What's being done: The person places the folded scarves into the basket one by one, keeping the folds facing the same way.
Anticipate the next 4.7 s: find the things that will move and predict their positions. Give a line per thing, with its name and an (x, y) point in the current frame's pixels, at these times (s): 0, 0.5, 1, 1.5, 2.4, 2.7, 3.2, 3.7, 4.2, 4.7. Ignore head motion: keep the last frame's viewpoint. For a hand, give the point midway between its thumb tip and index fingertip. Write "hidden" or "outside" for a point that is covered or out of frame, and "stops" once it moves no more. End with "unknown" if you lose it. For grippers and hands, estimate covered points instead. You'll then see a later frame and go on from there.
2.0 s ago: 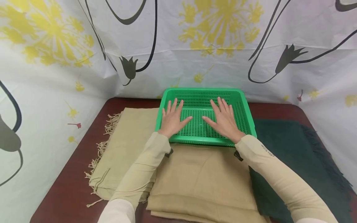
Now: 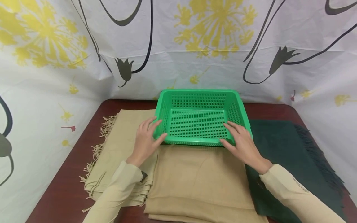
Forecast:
left hand: (167, 127) (158, 130) (147, 139) (151, 150) (160, 160) (161, 161) (163, 163) stops
right hand: (225, 132) (229, 140) (236, 149) (241, 158) (240, 163) stops

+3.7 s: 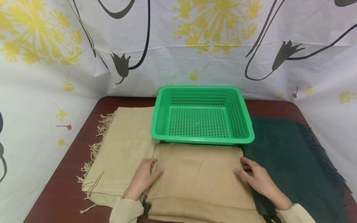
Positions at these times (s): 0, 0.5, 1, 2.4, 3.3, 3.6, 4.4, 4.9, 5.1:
left hand: (163, 164) (165, 165) (163, 164) (166, 166) (169, 165) (167, 166) (168, 164) (168, 167) (170, 167)
right hand: (242, 161) (242, 162) (244, 163) (242, 167) (239, 170) (245, 169) (245, 169) (245, 172) (245, 173)

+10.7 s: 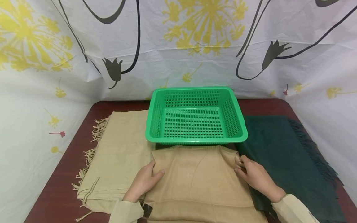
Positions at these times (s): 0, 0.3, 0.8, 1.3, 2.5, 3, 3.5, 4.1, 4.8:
left hand: (165, 165) (165, 165) (166, 172) (167, 169) (164, 165) (164, 165) (162, 166) (159, 166) (153, 170)
right hand: (241, 168) (243, 169) (242, 172) (240, 171) (248, 176) (245, 177) (244, 172) (246, 169) (252, 171)

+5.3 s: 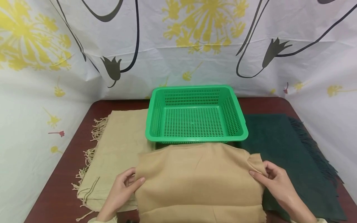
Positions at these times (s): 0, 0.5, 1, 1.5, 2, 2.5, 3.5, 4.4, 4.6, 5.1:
tan folded scarf: (200, 185) (200, 178) (199, 166) (197, 151) (196, 141) (197, 131) (196, 120) (197, 115) stops
left hand: (148, 175) (142, 172) (141, 160) (140, 144) (140, 133) (141, 120) (145, 103) (151, 94) (153, 93) (155, 93)
right hand: (256, 172) (261, 167) (260, 153) (257, 138) (257, 127) (256, 115) (249, 96) (244, 87) (244, 87) (240, 88)

